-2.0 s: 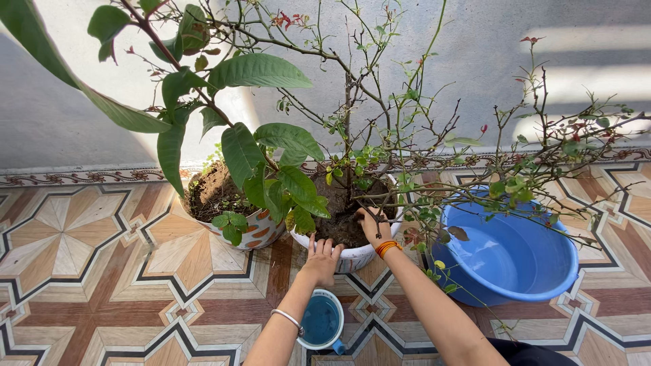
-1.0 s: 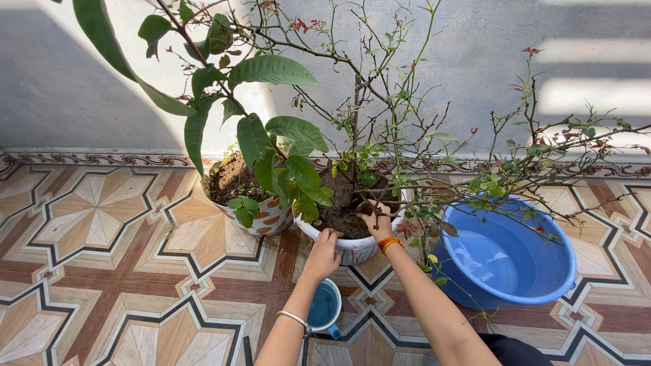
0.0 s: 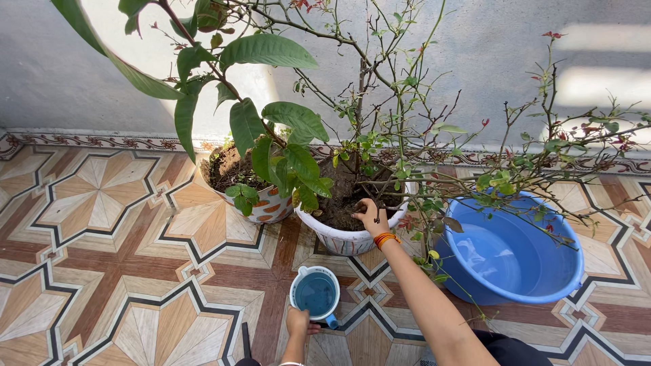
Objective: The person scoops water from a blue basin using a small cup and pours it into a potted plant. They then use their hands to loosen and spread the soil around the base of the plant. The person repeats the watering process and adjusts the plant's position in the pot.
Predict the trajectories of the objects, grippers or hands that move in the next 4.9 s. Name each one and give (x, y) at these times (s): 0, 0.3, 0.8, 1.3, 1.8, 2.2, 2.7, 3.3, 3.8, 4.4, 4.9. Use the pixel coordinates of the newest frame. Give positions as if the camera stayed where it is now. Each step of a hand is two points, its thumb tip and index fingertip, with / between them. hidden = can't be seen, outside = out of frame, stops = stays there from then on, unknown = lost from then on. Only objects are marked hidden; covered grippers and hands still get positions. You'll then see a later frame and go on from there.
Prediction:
small blue mug with white rim: (315, 294) (315, 295) (307, 275) (305, 248) (319, 241) (318, 235) (322, 242) (337, 231) (315, 232) (306, 229) (330, 229)
left hand: (307, 310)/(299, 305) (302, 310)/(298, 301) (292, 288)/(291, 280) (284, 257)/(284, 245) (298, 246)/(298, 231) (295, 236)/(300, 225) (299, 238)/(294, 220) (315, 234)/(310, 216) (291, 232)/(288, 214) (282, 231)/(280, 211) (307, 229)/(306, 211)
right hand: (354, 214)/(360, 208) (355, 215)/(360, 210) (354, 219)/(366, 199) (356, 203)/(363, 193) (357, 214)/(365, 209) (358, 228)/(366, 219) (350, 216)/(353, 197) (326, 236)/(328, 238) (328, 211)/(326, 211) (342, 195)/(340, 185) (324, 239)/(324, 237)

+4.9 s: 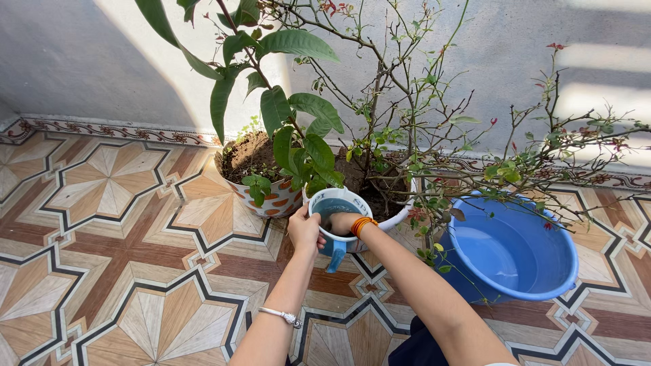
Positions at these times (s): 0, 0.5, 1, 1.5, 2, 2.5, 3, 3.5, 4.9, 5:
small blue mug with white rim: (339, 219) (333, 217) (312, 217) (317, 217) (338, 218) (317, 217) (303, 218) (311, 222) (300, 222) (305, 221)
left hand: (316, 219)/(315, 202) (311, 216)/(308, 198) (289, 215)/(289, 198) (295, 217)/(294, 199) (316, 217)/(313, 200) (293, 213)/(293, 195) (280, 216)/(279, 197) (289, 221)/(288, 201) (281, 222)/(278, 201) (286, 221)/(282, 200)
right hand: (329, 232)/(329, 232) (346, 195)/(346, 193) (360, 179)/(360, 180) (350, 185)/(347, 179) (328, 232)/(329, 233) (342, 185)/(342, 180) (344, 180)/(342, 176) (311, 236)/(317, 224) (305, 211)/(312, 218) (302, 225)/(309, 227)

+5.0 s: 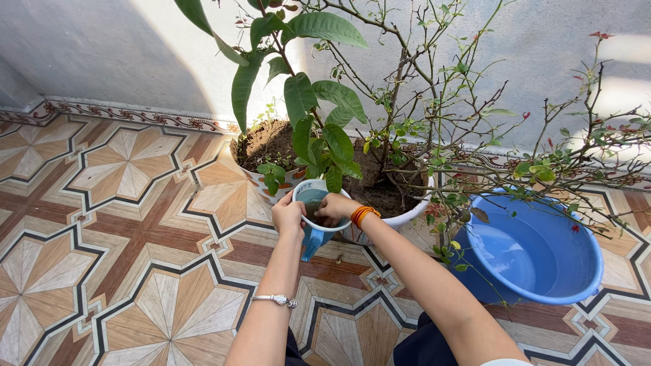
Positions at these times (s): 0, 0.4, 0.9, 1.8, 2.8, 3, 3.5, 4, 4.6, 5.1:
small blue mug with white rim: (320, 210) (331, 210) (311, 208) (327, 210) (306, 209) (307, 209) (325, 216) (338, 219) (324, 213) (331, 208)
left hand: (301, 210)/(298, 188) (310, 209)/(306, 187) (291, 208)/(285, 186) (307, 208)/(303, 185) (287, 210)/(282, 189) (288, 209)/(283, 189) (307, 214)/(302, 193) (318, 216)/(314, 193) (303, 212)/(300, 190) (311, 204)/(306, 183)
right hand: (316, 214)/(323, 217) (321, 206)/(327, 212) (355, 177)/(351, 174) (317, 221)/(319, 218) (337, 187)/(331, 182) (339, 186)/(332, 181) (315, 215)/(322, 216) (325, 210)/(329, 212) (358, 179)/(359, 177) (339, 192)/(348, 189)

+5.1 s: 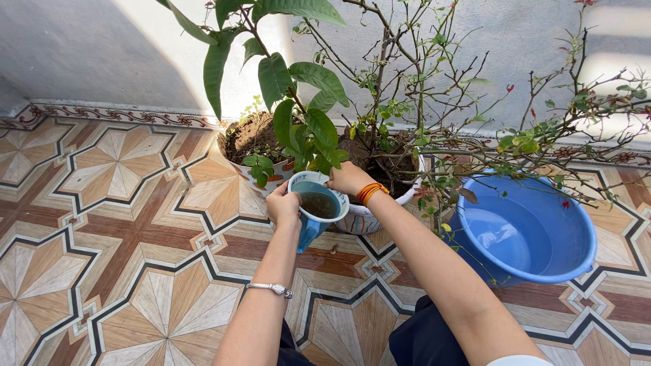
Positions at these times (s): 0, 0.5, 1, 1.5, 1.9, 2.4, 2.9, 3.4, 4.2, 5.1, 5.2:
small blue mug with white rim: (317, 202) (325, 197) (314, 202) (312, 199) (328, 202) (343, 196) (338, 194) (321, 193) (334, 192) (314, 188) (316, 188)
left hand: (296, 199)/(291, 179) (304, 198)/(298, 176) (293, 203)/(285, 182) (290, 198)/(285, 178) (308, 201)/(303, 181) (326, 194)/(318, 176) (317, 190)/(310, 170) (299, 190)/(295, 170) (311, 189)/(307, 167) (293, 186)/(287, 167) (294, 184)/(287, 166)
right hand: (326, 186)/(334, 183) (313, 206)/(313, 205) (327, 177)/(321, 175) (343, 171)/(345, 165) (319, 183)/(322, 179) (333, 195)/(336, 194) (327, 165)/(333, 178) (348, 161)/(342, 153) (315, 192)/(316, 193) (355, 163)/(350, 161) (350, 165)/(348, 164)

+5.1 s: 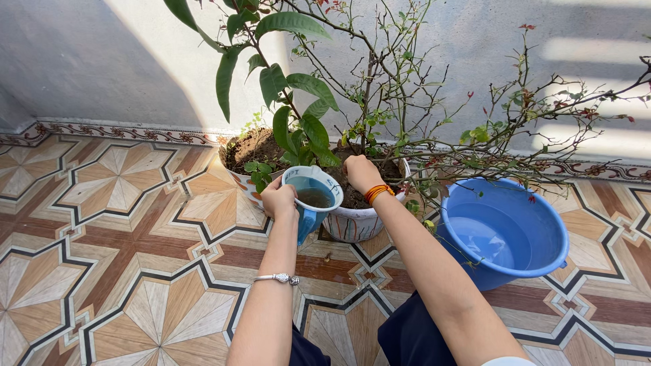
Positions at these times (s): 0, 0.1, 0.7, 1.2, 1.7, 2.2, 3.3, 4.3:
small blue mug with white rim: (311, 194) (313, 194) (329, 196) (325, 197) (314, 198) (320, 199) (308, 201) (313, 200)
left hand: (292, 191)/(286, 175) (293, 190)/(287, 174) (310, 192)/(306, 172) (305, 194)/(301, 175) (295, 194)/(290, 177) (301, 194)/(295, 176) (289, 196)/(285, 180) (293, 196)/(288, 178)
right hand: (350, 172)/(346, 172) (345, 175)/(343, 173) (318, 202)/(318, 204) (328, 194)/(326, 190) (358, 164)/(351, 166) (320, 196)/(314, 193) (350, 166)/(349, 163) (319, 186)/(328, 188)

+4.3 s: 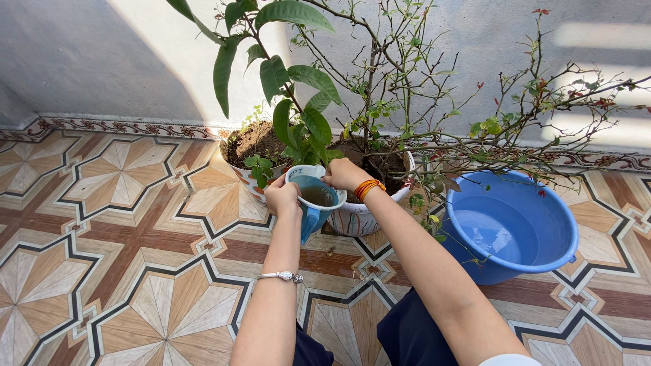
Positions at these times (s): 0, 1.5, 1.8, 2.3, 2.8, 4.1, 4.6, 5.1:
small blue mug with white rim: (315, 193) (295, 196) (303, 197) (313, 198) (307, 200) (314, 200) (292, 201) (298, 201)
left hand: (295, 189)/(291, 172) (275, 193)/(270, 176) (283, 191)/(278, 174) (293, 193)/(289, 176) (285, 196)/(282, 178) (293, 194)/(289, 176) (272, 198)/(267, 180) (277, 197)/(271, 179)
right hand: (322, 179)/(331, 181) (324, 169)/(330, 173) (298, 187)/(304, 191) (306, 207)/(315, 207) (324, 155)/(317, 147) (305, 191)/(315, 201) (331, 166)/(328, 164) (323, 180)/(327, 184)

